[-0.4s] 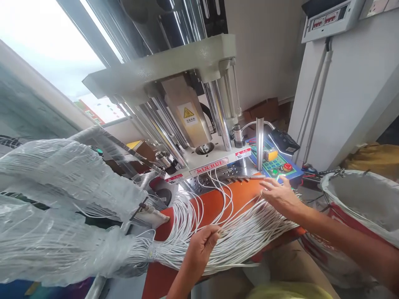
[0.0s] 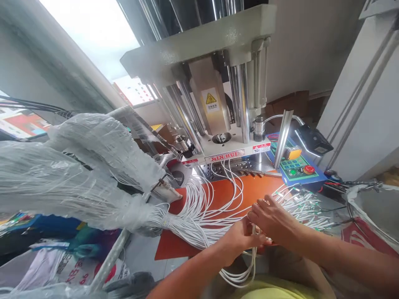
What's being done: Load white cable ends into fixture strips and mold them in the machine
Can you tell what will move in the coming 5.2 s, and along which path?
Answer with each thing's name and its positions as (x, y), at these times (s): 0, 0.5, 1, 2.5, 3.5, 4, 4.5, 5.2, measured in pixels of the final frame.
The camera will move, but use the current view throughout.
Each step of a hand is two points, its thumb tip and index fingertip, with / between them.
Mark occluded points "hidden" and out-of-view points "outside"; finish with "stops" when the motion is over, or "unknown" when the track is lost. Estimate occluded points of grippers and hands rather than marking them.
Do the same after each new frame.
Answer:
metal fixture strip: (257, 173) (257, 173) (257, 173) (257, 185) stops
small bunch of white cables: (253, 245) (252, 240) (259, 246) (249, 223) (242, 222) (239, 215) (243, 212) (243, 216)
left hand: (266, 242)/(266, 229) (264, 214)/(267, 221) (280, 219)/(284, 234) (263, 198)/(256, 198) (247, 186)/(248, 191) (241, 180)/(241, 184) (248, 184)/(251, 186) (257, 192)/(256, 196)
right hand: (257, 222)/(256, 219) (279, 189)/(274, 174) (276, 212)/(259, 205) (265, 195)/(263, 194) (258, 199)/(264, 196) stops

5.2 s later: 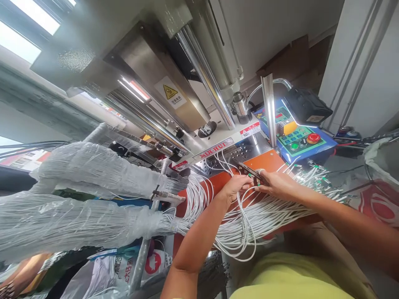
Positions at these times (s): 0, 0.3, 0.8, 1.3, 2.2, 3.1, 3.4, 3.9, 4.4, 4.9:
left hand: (254, 181)/(252, 185) (254, 181)/(252, 184) (254, 180)/(253, 183) (241, 172)/(246, 179) (246, 178)/(249, 175) (237, 182)/(239, 173) (233, 185)/(239, 177) (235, 176)/(235, 174) (237, 174)/(242, 174) (238, 173)/(243, 173)

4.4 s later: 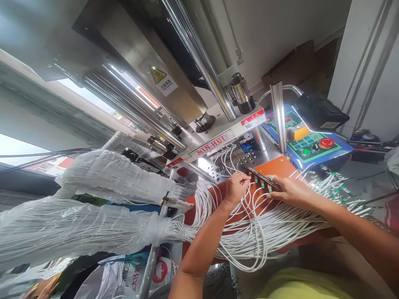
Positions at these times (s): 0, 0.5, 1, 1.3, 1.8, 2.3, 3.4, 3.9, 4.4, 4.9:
metal fixture strip: (266, 180) (266, 180) (260, 183) (257, 188) (248, 197) (248, 197) (248, 197) (248, 197) (248, 197) (271, 194)
metal fixture strip: (232, 146) (232, 146) (232, 146) (232, 146) (232, 146) (232, 146) hidden hidden (266, 156) (267, 162)
small bunch of white cables: (252, 213) (254, 214) (251, 219) (246, 218) (235, 216) (235, 216) (235, 216) (235, 216) (235, 216) (255, 215)
small bunch of white cables: (228, 161) (228, 161) (228, 161) (228, 161) (231, 171) (238, 171) (237, 166) (244, 169) (179, 181) (203, 195)
left hand: (247, 180)/(251, 180) (247, 179)/(252, 180) (253, 180)/(256, 182) (254, 181)/(255, 178) (217, 166)/(211, 166) (218, 167)/(215, 164) (214, 158)/(228, 159) (234, 163)/(239, 173) (156, 179)/(146, 186) (256, 185)/(258, 171)

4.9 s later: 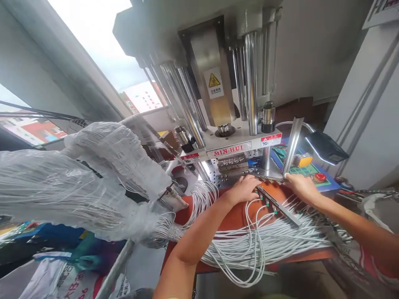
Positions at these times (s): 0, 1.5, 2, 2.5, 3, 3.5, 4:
metal fixture strip: (276, 205) (232, 159) (232, 159) (233, 159) (239, 158) (239, 157) (234, 159)
metal fixture strip: (269, 179) (256, 172) stops
small bunch of white cables: (256, 224) (237, 189) (232, 186) (232, 187) stops
left hand: (260, 196)/(263, 185) (227, 165)/(225, 161) (224, 160)/(219, 157) (220, 160)/(222, 158) (236, 166)/(240, 162) (232, 166)/(236, 162) (232, 170)/(232, 166)
right hand: (285, 182)/(287, 182) (245, 164)/(242, 161) unknown

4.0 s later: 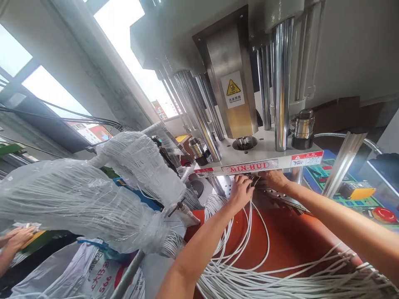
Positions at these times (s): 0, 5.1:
small bunch of white cables: (252, 214) (257, 222)
left hand: (252, 188)/(253, 182) (268, 284)/(267, 282)

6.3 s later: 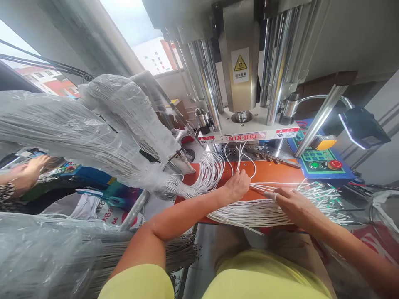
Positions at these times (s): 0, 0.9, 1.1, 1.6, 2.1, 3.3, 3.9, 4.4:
metal fixture strip: (277, 160) (277, 160) (277, 160) (277, 160) (277, 160) (265, 155) (266, 168) (266, 168)
small bunch of white cables: (262, 188) (258, 190) (257, 199) (266, 214) (270, 206) (253, 199) (255, 208) (256, 208)
left hand: (245, 184)/(244, 184) (236, 208)/(241, 210) (231, 224)/(234, 226) (284, 204)/(286, 208) (282, 213)/(287, 215) (266, 171)/(265, 173) (269, 184)/(273, 185) (269, 182)/(273, 183)
right hand: (280, 202)/(267, 197) (289, 175)/(276, 169) (293, 173)/(281, 169) (276, 184)/(261, 174) (300, 174)/(282, 171) (286, 162)/(279, 160) (276, 181)/(271, 180) (275, 182)/(271, 178)

